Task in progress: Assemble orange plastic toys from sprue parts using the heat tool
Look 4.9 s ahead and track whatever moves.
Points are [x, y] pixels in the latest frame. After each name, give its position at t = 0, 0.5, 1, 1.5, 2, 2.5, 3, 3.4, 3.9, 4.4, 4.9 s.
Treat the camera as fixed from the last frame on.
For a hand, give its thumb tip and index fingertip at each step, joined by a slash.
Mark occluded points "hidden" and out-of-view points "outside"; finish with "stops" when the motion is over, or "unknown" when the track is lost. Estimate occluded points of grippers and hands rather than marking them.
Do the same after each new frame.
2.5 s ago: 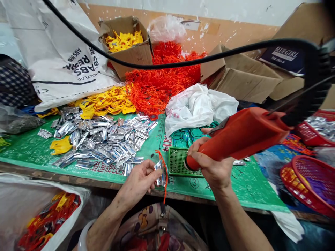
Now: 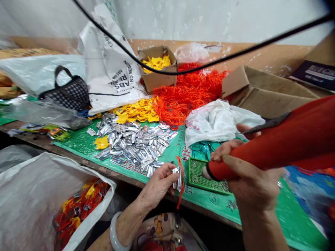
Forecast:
red corded electric screwdriver: [280, 143] [284, 97] [289, 99] stops
orange plastic toy car frame: [181, 181] [170, 188] [148, 197] [150, 173] [159, 165] [164, 163] [175, 159] [183, 167] [185, 170] [181, 172] [183, 168]
silver toy side piece: hidden hidden [156, 153] [158, 161] [167, 160] [168, 172] [175, 179] [182, 186] [181, 184] [179, 182] [178, 180]
left hand: [184, 173]/[181, 173] [165, 178]/[167, 165] [148, 176]/[149, 172] [142, 158]/[151, 163] [162, 164]/[162, 154] [168, 166]/[168, 160] [171, 174]/[180, 169] [179, 190]/[190, 183] [178, 195]/[193, 189] [178, 192]/[194, 187] [171, 183]/[177, 178]
right hand: [225, 155]/[234, 143] [211, 152]/[249, 132] [161, 152]/[156, 156] [158, 162]/[158, 159] [166, 163]/[166, 150] [165, 176]/[166, 172] [179, 180]/[177, 174] [189, 190]/[190, 188] [188, 194]/[190, 192] [191, 186]/[185, 180] [197, 185]/[193, 181]

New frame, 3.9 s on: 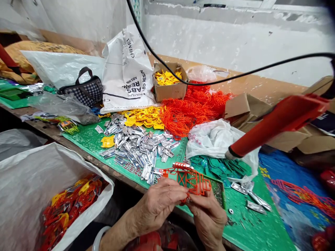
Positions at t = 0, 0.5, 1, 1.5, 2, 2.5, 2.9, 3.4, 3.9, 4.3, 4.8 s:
red corded electric screwdriver: [277, 122] [277, 122] [277, 122] [277, 122] [277, 122] [277, 122] [277, 122] [277, 122] [265, 141] [268, 160] [265, 161]
orange plastic toy car frame: [187, 180] [181, 181] [184, 177] [187, 179] [185, 180] [181, 188] [179, 196] [178, 206] [179, 206] [180, 206] [181, 204]
silver toy side piece: [182, 192] [180, 190] [178, 188] [181, 190] [183, 194] [185, 198] [183, 201] [181, 193] [181, 193] [183, 193] [184, 191]
left hand: [178, 202]/[193, 198] [178, 199]/[193, 197] [172, 190]/[179, 186] [175, 188]/[184, 190] [176, 189]/[184, 190] [181, 201]/[184, 208] [185, 208]/[190, 205] [186, 200]/[184, 205] [188, 201]/[190, 202] [191, 200]/[193, 198] [191, 199]/[194, 195]
right hand: [187, 202]/[190, 201] [189, 196]/[184, 189] [194, 196]/[192, 191] [194, 197]/[192, 191] [193, 194]/[189, 195] [192, 199]/[191, 202] [190, 198]/[188, 203] [260, 160]/[301, 152] [229, 150]/[232, 147] [232, 161]/[235, 161] [230, 162]/[233, 163]

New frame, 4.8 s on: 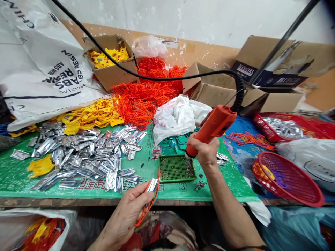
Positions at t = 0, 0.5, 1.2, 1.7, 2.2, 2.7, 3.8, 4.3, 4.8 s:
red corded electric screwdriver: [210, 129] [211, 130] [214, 131] [213, 131] [228, 134] [203, 152] [200, 153] [198, 159] [197, 156]
right hand: [189, 138]/[192, 138] [189, 140]/[193, 139] [191, 140]/[194, 140] [190, 140]/[193, 140] [193, 150]/[201, 129] [168, 170]/[180, 133] [165, 177]/[174, 138] [168, 180]/[177, 139] [168, 176]/[178, 137]

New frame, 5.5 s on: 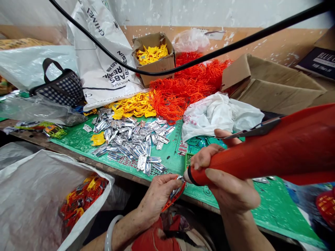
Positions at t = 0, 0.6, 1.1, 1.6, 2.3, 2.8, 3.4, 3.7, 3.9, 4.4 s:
red corded electric screwdriver: [270, 151] [269, 149] [270, 148] [271, 154] [273, 155] [278, 145] [253, 149] [256, 147] [253, 149] [249, 150]
orange plastic toy car frame: [175, 195] [175, 194] [175, 194] [176, 195] [174, 197] [171, 184] [174, 181] [175, 181] stops
silver toy side piece: [179, 181] [178, 182] [179, 181] [180, 183] [178, 183] [170, 173] [171, 172] [172, 173] [173, 173] [174, 175]
left hand: [183, 182]/[185, 188] [181, 181]/[184, 187] [185, 181]/[186, 188] [186, 184]/[187, 188] [184, 184]/[186, 188] [176, 173]/[177, 171] [176, 174]/[175, 170] [176, 173]/[174, 172] [177, 173]/[176, 171] [178, 171]/[174, 175]
right hand: [206, 167]/[220, 132] [212, 164]/[227, 130] [209, 168]/[224, 132] [208, 172]/[224, 135] [190, 176]/[200, 154] [209, 159]/[222, 147] [207, 160]/[215, 157] [207, 159]/[214, 158] [207, 160]/[213, 158] [205, 158]/[214, 143]

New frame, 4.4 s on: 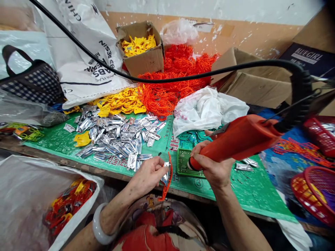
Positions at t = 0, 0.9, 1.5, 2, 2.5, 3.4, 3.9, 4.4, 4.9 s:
red corded electric screwdriver: [236, 142] [240, 137] [230, 138] hidden [254, 163] [254, 91] [254, 51] stops
orange plastic toy car frame: [168, 178] [168, 182] [167, 182] [168, 182] [169, 182] [150, 174] [137, 173] [139, 168] [153, 175]
silver toy side piece: [165, 172] [169, 170] [168, 171] [168, 171] [168, 172] [140, 178] [126, 180] [130, 176] hidden
yellow plastic toy hood: hidden hidden hidden hidden hidden hidden [133, 108] [143, 133] [152, 159]
left hand: [170, 167]/[165, 172] [174, 167]/[172, 171] [174, 168]/[172, 170] unknown
right hand: [195, 153]/[203, 137] [189, 159]/[201, 128] [180, 162]/[189, 139] [161, 173]/[169, 159] [177, 175]/[193, 139] unknown

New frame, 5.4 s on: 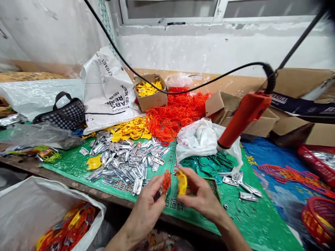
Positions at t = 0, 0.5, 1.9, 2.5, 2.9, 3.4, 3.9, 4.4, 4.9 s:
red corded electric screwdriver: [243, 119] [243, 119] [243, 119] [243, 119] [243, 119] [243, 119] [243, 119] [243, 119] [222, 125]
orange plastic toy car frame: [166, 183] [165, 182] [164, 186] [165, 190] [173, 227] [168, 237] [160, 233] [165, 229] [165, 230]
silver toy side piece: hidden hidden hidden hidden hidden [158, 223] [150, 225] hidden hidden
yellow plastic toy hood: [182, 183] [188, 191] [185, 193] [186, 207] [181, 202] [178, 203] [172, 203] [171, 196] [167, 198]
left hand: [166, 195]/[173, 173] [177, 201]/[191, 183] [173, 205]/[186, 190] [179, 213]/[188, 201] [178, 208]/[178, 223] [178, 197]/[176, 208] [173, 209]/[167, 220] [176, 200]/[175, 207] [171, 202]/[172, 206]
right hand: [176, 199]/[173, 170] [185, 210]/[187, 176] [180, 211]/[186, 180] [183, 231]/[185, 188] [181, 209]/[184, 205] [175, 203]/[179, 204] [171, 199]/[173, 211] [210, 172]/[213, 163] [200, 138]/[203, 131]

